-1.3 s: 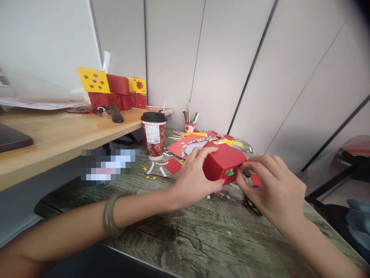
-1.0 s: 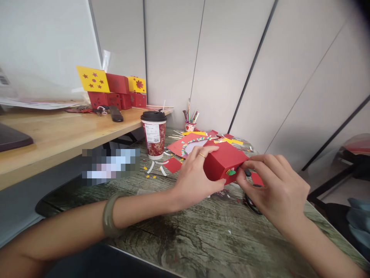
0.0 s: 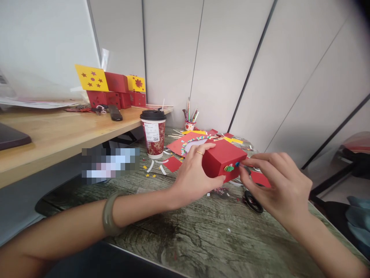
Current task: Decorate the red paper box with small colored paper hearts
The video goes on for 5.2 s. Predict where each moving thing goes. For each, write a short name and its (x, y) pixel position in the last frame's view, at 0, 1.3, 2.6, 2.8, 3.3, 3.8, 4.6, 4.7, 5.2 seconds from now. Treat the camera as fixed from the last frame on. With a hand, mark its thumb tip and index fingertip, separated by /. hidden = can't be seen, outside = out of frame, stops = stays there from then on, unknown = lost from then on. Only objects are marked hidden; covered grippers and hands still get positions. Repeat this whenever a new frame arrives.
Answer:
red paper box: (224, 161) (224, 162) (229, 170) (228, 170) (225, 171) (219, 181) stops
blue and pink layered paper heart: (238, 164) hidden (243, 162) (244, 162) (249, 161) (233, 176) (231, 175) stops
left hand: (225, 177)/(216, 146) (226, 178)/(215, 146) (231, 176)/(218, 159) (231, 174)/(218, 160) (224, 179)/(213, 156) (235, 182)/(229, 170) (228, 179)/(230, 179) (227, 179)/(229, 178) (226, 179)/(227, 176)
right hand: (243, 169)/(244, 164) (241, 166)/(245, 166) (249, 169)/(250, 169) (248, 169)/(249, 171) (254, 165)/(254, 167) (239, 179)/(240, 180) (237, 182)/(235, 180) stops

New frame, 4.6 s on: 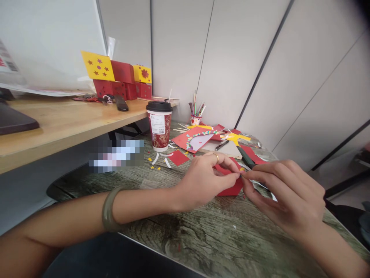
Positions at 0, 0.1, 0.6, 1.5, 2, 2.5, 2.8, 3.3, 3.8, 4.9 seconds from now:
blue and pink layered paper heart: (241, 171) (240, 173) (238, 172) (236, 175) (236, 174) (237, 169) (237, 170) (238, 172) (234, 161) (241, 167)
left hand: (238, 176)/(240, 175) (237, 175)/(240, 174) (236, 175)/(237, 172) (236, 173)/(239, 174) (234, 170)/(235, 171) (233, 168)/(236, 168) (235, 172)/(237, 175) (235, 173)/(238, 173) (232, 159)/(236, 158) (241, 172)/(240, 165)
right hand: (247, 179)/(246, 177) (247, 179)/(248, 177) (245, 178)/(245, 176) (244, 179)/(241, 176) (245, 180)/(244, 181) (243, 177)/(241, 172) (241, 177)/(240, 173) (243, 175)/(241, 176) (253, 166)/(252, 158) (248, 174)/(248, 176)

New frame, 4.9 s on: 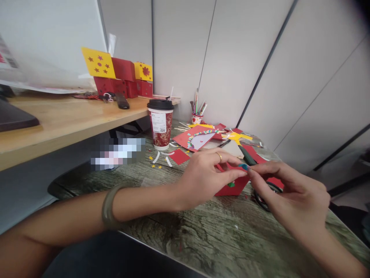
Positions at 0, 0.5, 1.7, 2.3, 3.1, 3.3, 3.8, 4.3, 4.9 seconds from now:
red paper box: (231, 178) (231, 178) (230, 176) (231, 170) (237, 165) (238, 161) (243, 149) stops
blue and pink layered paper heart: (245, 167) (243, 166) (253, 165) (245, 167) (252, 163) (254, 160) (260, 164) (261, 165) (263, 167)
left hand: (244, 172)/(243, 165) (242, 171)/(244, 163) (237, 169)/(235, 155) (233, 156)/(229, 155) (238, 160)/(225, 148) (238, 160)/(222, 143) (245, 173)/(226, 139) (248, 177)/(226, 139) (249, 179)/(230, 140)
right hand: (252, 174)/(252, 176) (256, 176)/(249, 174) (259, 168)/(257, 168) (251, 168)/(250, 171) (259, 167)/(262, 160) (261, 168)/(270, 165) (265, 172)/(272, 169) (266, 172)/(269, 170) (271, 170)/(269, 170)

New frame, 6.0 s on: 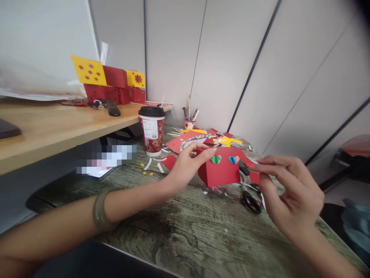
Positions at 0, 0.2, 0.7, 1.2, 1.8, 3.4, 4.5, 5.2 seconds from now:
red paper box: (220, 166) (220, 166) (221, 170) (219, 170) (211, 169) stops
blue and pink layered paper heart: (234, 160) (233, 159) (234, 163) (233, 164) (220, 176) stops
red card with an arch of colored hearts: (187, 142) (187, 142) (187, 142) (187, 142) (187, 142) (194, 137) (227, 110) (226, 123)
left hand: (216, 149)/(212, 151) (213, 146)/(214, 152) (211, 146)/(216, 153) (211, 146)/(215, 156) (199, 147)/(202, 144) (191, 127)/(190, 127) (231, 99)/(226, 107) (231, 104)/(228, 102)
right hand: (259, 173)/(250, 167) (249, 177)/(237, 165) (252, 177)/(242, 164) (252, 173)/(246, 157) (242, 174)/(237, 163) (204, 139)/(203, 138) (231, 116)/(229, 106) (237, 112)/(231, 113)

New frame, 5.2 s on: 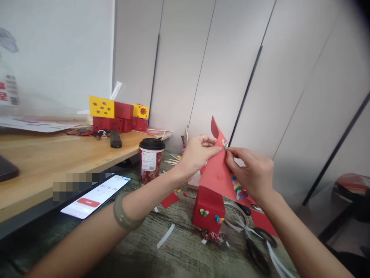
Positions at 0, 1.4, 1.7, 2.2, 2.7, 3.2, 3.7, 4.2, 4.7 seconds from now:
red card with an arch of colored hearts: (222, 166) (216, 161) (217, 161) (192, 160) (193, 175) stops
pale blue paper heart: hidden (228, 146) (235, 141) (246, 161) (268, 231) (273, 227) (280, 224) (287, 219) (279, 222)
short white strip of tape: hidden hidden hidden hidden hidden hidden (259, 219) (273, 219) (268, 226)
left hand: (225, 148)/(222, 145) (222, 148)/(221, 141) (217, 143)/(216, 137) (186, 150)/(185, 149) (239, 189)/(244, 190) (235, 226)/(241, 232) (255, 213)/(253, 215) (274, 228)/(282, 218) (273, 234)/(284, 227)
right hand: (231, 154)/(226, 153) (232, 146)/(229, 149) (239, 142)/(236, 145) (251, 164)/(248, 165) (273, 230)/(268, 234) (279, 229)/(273, 233) (286, 226)/(279, 226) (292, 222)/(284, 223) (279, 226)/(271, 226)

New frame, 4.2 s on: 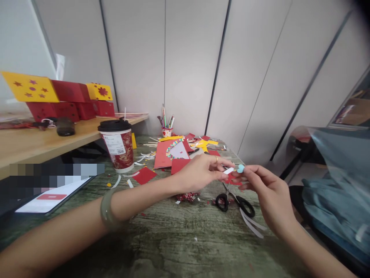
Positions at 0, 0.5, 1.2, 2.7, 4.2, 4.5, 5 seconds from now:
pale blue paper heart: (240, 168) (235, 172) (227, 176) hidden (240, 169) (240, 171) (224, 169)
short white strip of tape: (229, 171) (225, 177) (224, 177) hidden hidden hidden hidden
left hand: (229, 177)/(237, 168) (228, 181)/(237, 174) (226, 179)/(229, 176) (228, 189)/(226, 188) (219, 186)/(224, 184) (219, 183)/(228, 174) (213, 166)/(220, 166)
right hand: (243, 170)/(239, 172) (233, 175)/(229, 177) (231, 179)/(227, 182) (237, 179)/(237, 183) (244, 170)/(241, 173) (242, 171)/(240, 173) (225, 169)/(224, 169)

